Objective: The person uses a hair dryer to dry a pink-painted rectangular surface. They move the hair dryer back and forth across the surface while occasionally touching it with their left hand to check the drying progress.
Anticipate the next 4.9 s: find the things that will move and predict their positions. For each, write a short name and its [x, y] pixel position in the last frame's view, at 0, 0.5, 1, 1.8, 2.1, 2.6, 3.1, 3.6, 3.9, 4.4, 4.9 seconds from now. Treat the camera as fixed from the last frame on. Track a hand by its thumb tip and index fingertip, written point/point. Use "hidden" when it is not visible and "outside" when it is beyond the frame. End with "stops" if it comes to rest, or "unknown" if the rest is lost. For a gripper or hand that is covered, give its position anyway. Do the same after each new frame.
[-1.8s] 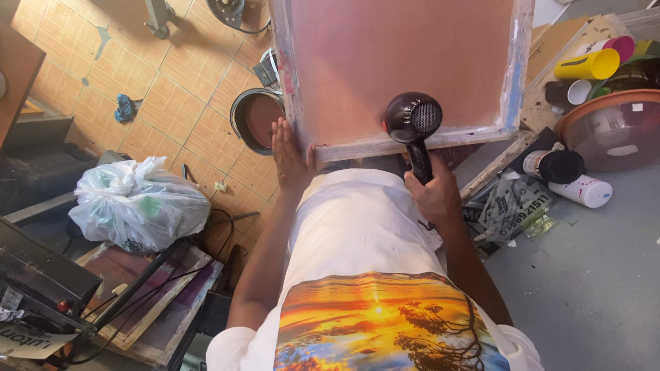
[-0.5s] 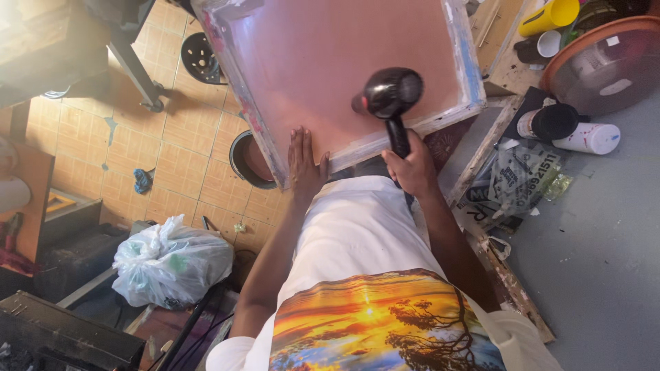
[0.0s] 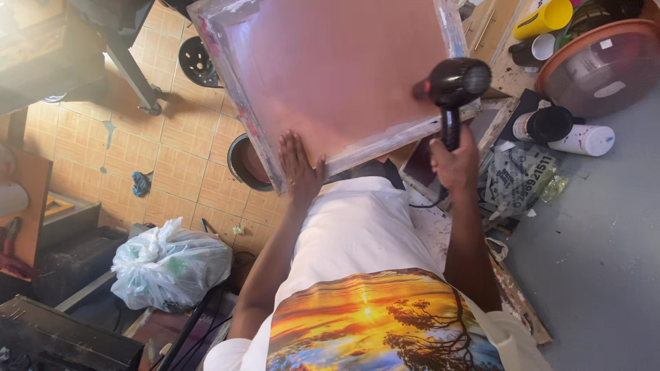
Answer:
black hair dryer: [454, 89] [477, 77] [467, 20] outside outside outside outside outside outside outside [222, 24]
pink-coated printing screen in wooden frame: [338, 67] [335, 64] [335, 58] [333, 55] [333, 53] [336, 57] [336, 59] [334, 57] [337, 48] stops
left hand: [325, 155]/[297, 135] [310, 153]/[277, 138] [311, 146]/[276, 136] [344, 112]/[311, 97] [367, 115]/[338, 96] [364, 115]/[334, 96] [344, 119]/[312, 105] [309, 119]/[276, 110] [303, 115]/[270, 104] [305, 114]/[273, 103] [303, 111]/[267, 100]
right hand: [434, 141]/[441, 138] [455, 131]/[457, 126] [452, 81]/[453, 76] [443, 2]/outside outside [394, 44]/[395, 43] [360, 52]/[365, 49] [319, 35]/[327, 29] [305, 51]/[310, 45] [266, 45]/[268, 37] [266, 78]/[263, 69]

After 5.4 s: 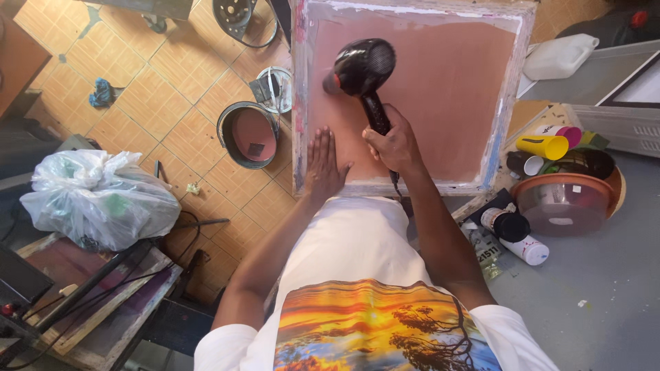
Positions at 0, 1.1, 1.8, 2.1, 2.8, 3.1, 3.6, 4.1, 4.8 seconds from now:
black hair dryer: [363, 72] [438, 124] [411, 167] [380, 166] [498, 189] [514, 178] [517, 171] [635, 250] [539, 187]
pink-coated printing screen in wooden frame: [406, 93] [403, 97] [406, 100] [406, 100] [406, 103] [402, 100] [400, 100] [524, 133] [443, 120]
left hand: [355, 162]/[332, 134] [345, 186]/[321, 155] [353, 191]/[334, 159] [346, 186]/[321, 155] [357, 191]/[341, 157] [359, 204]/[351, 162] [356, 194]/[374, 187] [427, 212]/[511, 178] [366, 156]/[368, 85]
right hand: [367, 131]/[368, 124] [415, 172]/[417, 168] [393, 214]/[397, 213] [370, 216]/[373, 214] [458, 222]/[463, 218] [473, 213]/[477, 212] [473, 210]/[481, 198] [548, 277]/[569, 254] [486, 228]/[492, 211]

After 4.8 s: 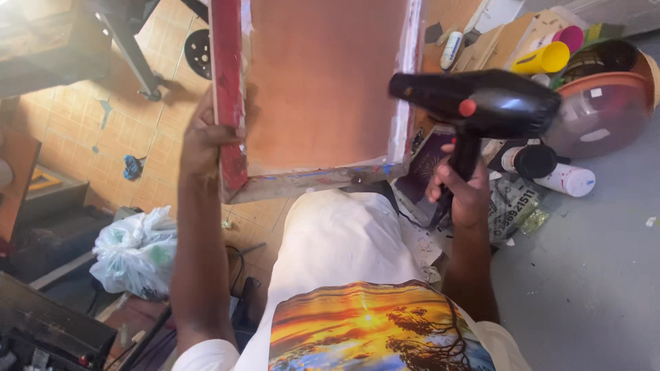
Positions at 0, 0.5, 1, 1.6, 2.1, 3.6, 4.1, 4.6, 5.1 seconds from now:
black hair dryer: [480, 106] [355, 116] [443, 149] [436, 134] [411, 103] [427, 89] [412, 43] [410, 14] outside
pink-coated printing screen in wooden frame: [322, 74] [308, 94] [308, 110] [311, 108] [308, 107] [311, 105] [313, 101] [311, 97] [312, 94]
left hand: [254, 135]/[236, 69] [249, 180]/[233, 143] [252, 190]/[234, 148] [257, 189]/[241, 157] [259, 194]/[239, 159] [260, 191]/[242, 159] [265, 193]/[246, 163] [264, 195]/[246, 165] [266, 198]/[254, 169]
right hand: [441, 169]/[444, 149] [350, 182]/[353, 162] [423, 201]/[429, 201] [416, 182]/[420, 177] [400, 155]/[404, 148] [410, 146]/[415, 136] [400, 106]/[407, 94] [399, 80]/[407, 71] [383, 38]/[388, 28]

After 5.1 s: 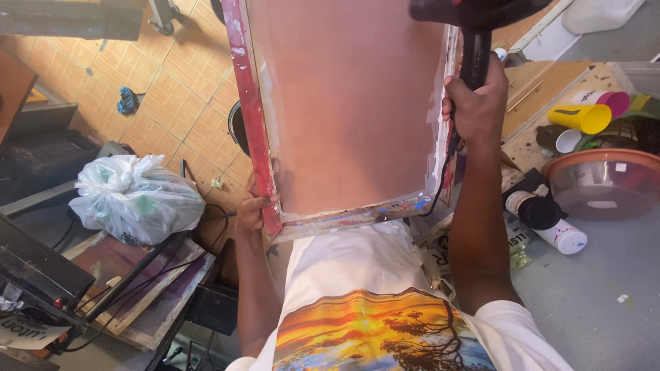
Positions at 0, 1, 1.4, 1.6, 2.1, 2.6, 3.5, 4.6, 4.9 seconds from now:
black hair dryer: [477, 13] outside [343, 59] [342, 135] [363, 172] [424, 195] [412, 191] [485, 81] [483, 46]
pink-coated printing screen in wooden frame: [349, 99] [348, 90] [347, 102] [347, 97] [350, 109] [352, 117] [355, 114] [355, 99] [357, 94]
left hand: [276, 198]/[268, 162] [275, 195]/[268, 164] [277, 193]/[265, 159] [276, 176]/[267, 158] [272, 175]/[257, 131] [286, 131]/[274, 134] [283, 139]/[270, 132] [289, 140]/[260, 125] [292, 139]/[259, 124]
right hand: [450, 78]/[459, 70] [355, 75]/[368, 71] [343, 136]/[347, 126] [354, 195]/[357, 192] [359, 227]/[362, 227] [410, 246]/[420, 237] [402, 242]/[406, 240] [449, 142]/[459, 130] [453, 113]/[461, 106]

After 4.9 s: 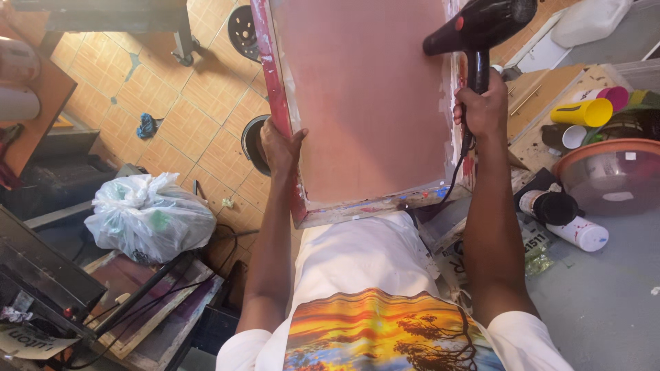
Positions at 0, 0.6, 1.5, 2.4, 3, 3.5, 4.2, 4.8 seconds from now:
black hair dryer: [482, 27] outside [330, 10] [361, 91] [348, 137] [373, 174] [402, 175] [475, 147]
left hand: [307, 134]/[276, 120] [306, 133]/[276, 117] [304, 132]/[278, 120] [297, 128]/[279, 123] [281, 124]/[279, 122] [277, 119]/[278, 120] [281, 122]/[279, 120] [293, 125]/[278, 120]
right hand: [459, 92]/[466, 85] [438, 39]/[451, 30] [340, 54]/[346, 44] [367, 150]/[370, 145] [354, 193]/[363, 182] [380, 221]/[387, 209] [399, 228]/[402, 223] [449, 195]/[453, 194]

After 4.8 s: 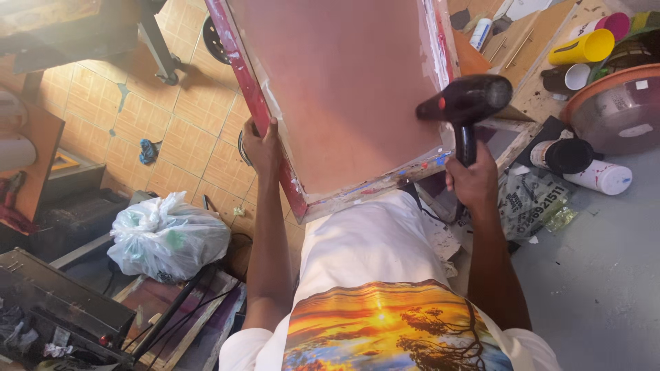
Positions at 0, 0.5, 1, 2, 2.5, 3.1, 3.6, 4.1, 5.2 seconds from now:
black hair dryer: [467, 104] [460, 45] outside [299, 29] [331, 92] [330, 145] [369, 128] [419, 132] [367, 154]
right hand: [448, 160]/[453, 159] [439, 109]/[445, 106] [433, 27]/[442, 17] [302, 60]/[311, 48] [349, 147]/[355, 128] [351, 194]/[355, 190] [374, 186]/[381, 181] [427, 184]/[434, 176] [385, 209]/[382, 195]

